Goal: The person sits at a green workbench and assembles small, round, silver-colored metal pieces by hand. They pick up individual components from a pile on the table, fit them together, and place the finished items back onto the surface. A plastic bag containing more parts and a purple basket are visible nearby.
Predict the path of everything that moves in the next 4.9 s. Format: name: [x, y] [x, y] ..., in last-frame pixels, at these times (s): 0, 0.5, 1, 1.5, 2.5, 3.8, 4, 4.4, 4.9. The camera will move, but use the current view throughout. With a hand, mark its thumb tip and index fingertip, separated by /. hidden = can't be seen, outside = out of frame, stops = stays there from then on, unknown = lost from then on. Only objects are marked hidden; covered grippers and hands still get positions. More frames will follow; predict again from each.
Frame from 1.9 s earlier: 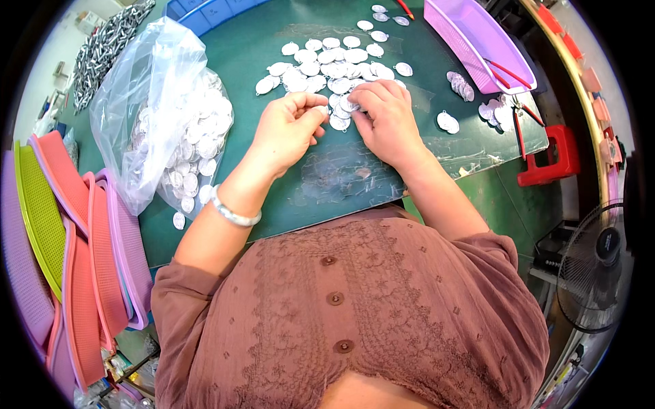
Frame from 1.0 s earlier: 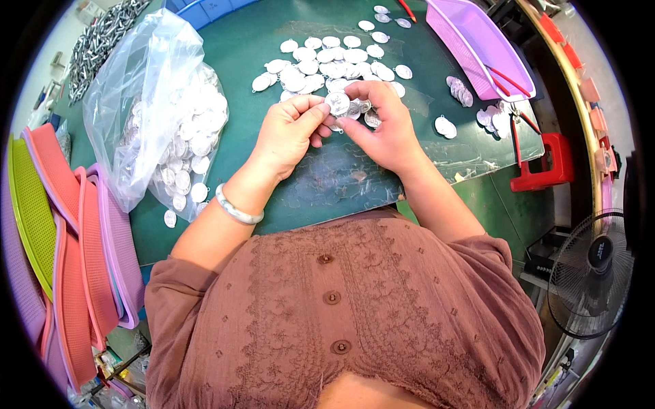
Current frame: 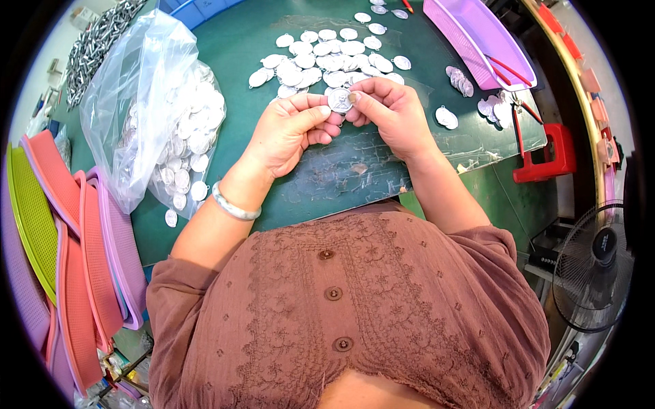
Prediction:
round silver medallion: [340, 100] [340, 101] [337, 101] [332, 108] hidden hidden hidden hidden [302, 132]
left hand: [324, 106]/[333, 103] [327, 110]/[333, 109] [328, 111]/[334, 109] [308, 96]/[331, 94] [324, 108]/[326, 105] [325, 109]/[330, 111] [327, 109]/[330, 113] [327, 110]/[330, 112] [310, 94]/[334, 100]
right hand: [355, 97]/[348, 93] [355, 97]/[349, 95] [353, 102]/[348, 97] [357, 104]/[350, 95] [344, 121]/[336, 97] [357, 97]/[349, 98] [356, 97]/[349, 101] [355, 99]/[348, 102] [351, 108]/[344, 102]

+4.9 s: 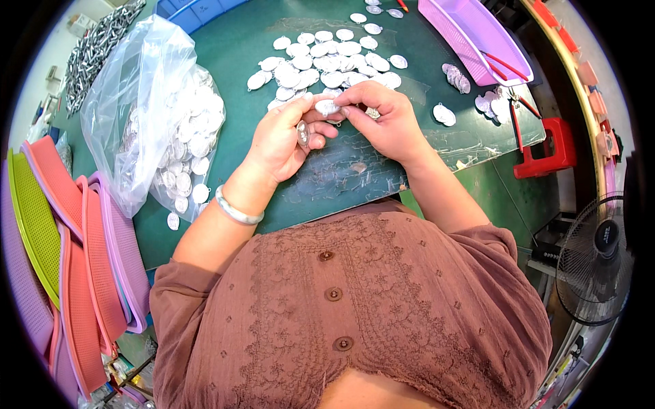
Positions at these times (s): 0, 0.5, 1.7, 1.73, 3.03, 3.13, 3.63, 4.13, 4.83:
round silver medallion: [326, 106] [322, 110] [320, 111] [320, 111] hidden hidden hidden hidden [305, 131]
round silver medallion: hidden hidden [361, 88] [361, 87] [334, 100] [334, 101] [338, 102] [338, 102] [332, 112]
left hand: [308, 95]/[332, 100] [303, 91]/[328, 97] [321, 111]/[331, 105] [321, 111]/[331, 105] [321, 105]/[328, 108] [322, 106]/[329, 110] [329, 112]/[334, 115] [326, 113]/[334, 113] [311, 100]/[332, 98]
right hand: [349, 108]/[342, 102] [364, 100]/[362, 82] [354, 102]/[363, 73] [356, 101]/[364, 74] [354, 97]/[346, 98] [355, 97]/[347, 98] [356, 99]/[352, 101] [354, 103]/[350, 97] [366, 102]/[366, 86]

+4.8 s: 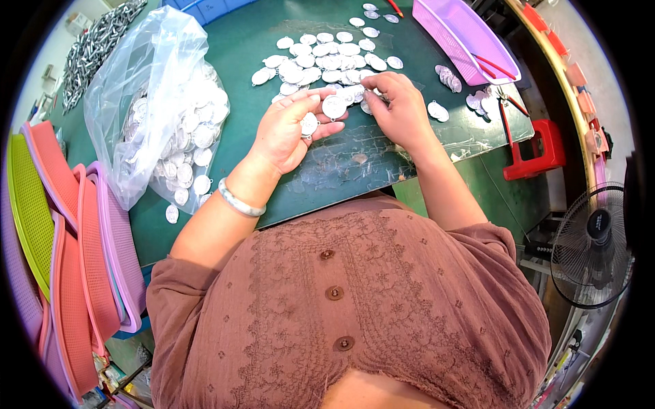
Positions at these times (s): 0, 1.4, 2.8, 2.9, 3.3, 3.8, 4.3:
round silver medallion: [334, 106] hidden [305, 123] [304, 124] hidden hidden hidden
round silver medallion: [355, 93] [338, 95] [325, 114] [322, 116] hidden hidden hidden
round silver medallion: hidden hidden [355, 94] [355, 94] [350, 90] [333, 93] [336, 95]
left hand: [315, 94]/[334, 93] [328, 104]/[330, 104] [304, 90]/[331, 96] [306, 91]/[330, 97] [320, 98]/[328, 105] [322, 101]/[325, 104] [325, 106]/[328, 104]
right hand: [365, 98]/[364, 84] [355, 98]/[347, 92] [364, 95]/[360, 80] [362, 99]/[359, 82] [359, 95]/[357, 86] [351, 99]/[346, 85] [352, 96]/[344, 90]

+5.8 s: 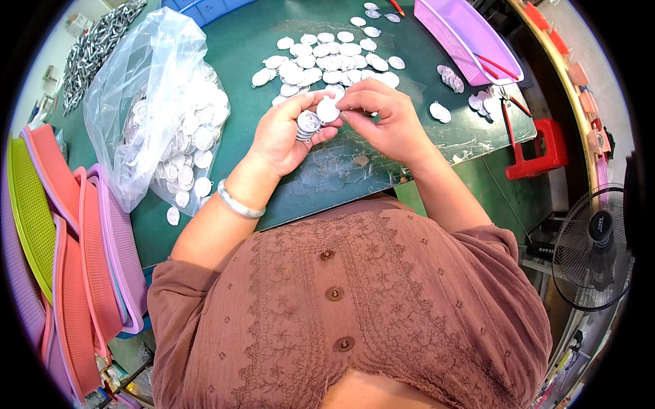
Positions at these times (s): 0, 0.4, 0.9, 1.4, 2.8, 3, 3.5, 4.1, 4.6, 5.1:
round silver medallion: hidden [354, 96] [340, 101] [334, 97] [306, 122] hidden hidden hidden hidden hidden
round silver medallion: hidden hidden hidden hidden [354, 90] [353, 94] [342, 94] [337, 96] stops
left hand: [310, 94]/[334, 95] [307, 94]/[324, 99] [321, 100]/[326, 100] [321, 103]/[325, 100] [315, 102]/[323, 98] [317, 104]/[324, 100] [327, 106]/[332, 106] [323, 101]/[326, 102] stops
right hand: [349, 111]/[345, 102] [352, 105]/[350, 89] [349, 96]/[345, 94] [352, 95]/[344, 93] [355, 98]/[351, 81] [355, 103]/[352, 85] [351, 91]/[345, 86] [352, 96]/[345, 95] stops

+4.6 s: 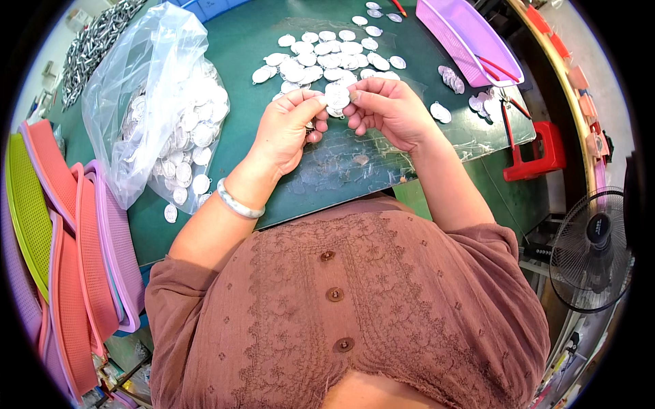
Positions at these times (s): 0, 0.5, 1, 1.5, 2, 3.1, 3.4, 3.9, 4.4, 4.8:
round silver medallion: hidden hidden hidden [356, 104] [357, 104] [336, 95] [335, 95] [334, 98] [308, 107] [300, 112]
left hand: [323, 99]/[324, 100] [322, 100]/[325, 101] [314, 93]/[331, 94] [312, 93]/[327, 97] [321, 105]/[329, 101] [322, 98]/[325, 97] [320, 97]/[326, 96] [317, 94]/[329, 95] [302, 88]/[311, 88] [305, 93]/[310, 89]
right hand: [356, 93]/[346, 95] [355, 94]/[347, 95] [351, 105]/[342, 95] [366, 102]/[363, 86] [368, 112]/[359, 90] [350, 101]/[350, 73] [352, 103]/[351, 72] [351, 105]/[348, 75] [343, 110]/[347, 98] [343, 117]/[345, 103]

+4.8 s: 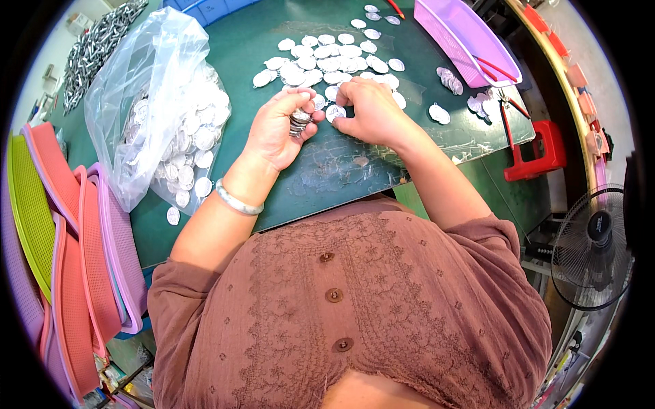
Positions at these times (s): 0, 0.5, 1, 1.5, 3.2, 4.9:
round silver medallion: [301, 116] [306, 120] [311, 125] [312, 127] hidden hidden
round silver medallion: [336, 113] [339, 110] [335, 98] [337, 99] [287, 107] hidden
pile of silver medallions: [323, 64] [323, 64] [323, 64] [323, 64] [323, 64] [321, 78]
left hand: [305, 96]/[310, 93] [331, 109]/[333, 111] [320, 99]/[325, 102] [321, 102]/[327, 103] [288, 87]/[295, 80] [285, 105]/[293, 85]
right hand: [342, 119]/[344, 106] [347, 108]/[337, 78] [353, 97]/[346, 95] [354, 97]/[346, 96] [364, 84]/[360, 74] [326, 77]/[328, 52]

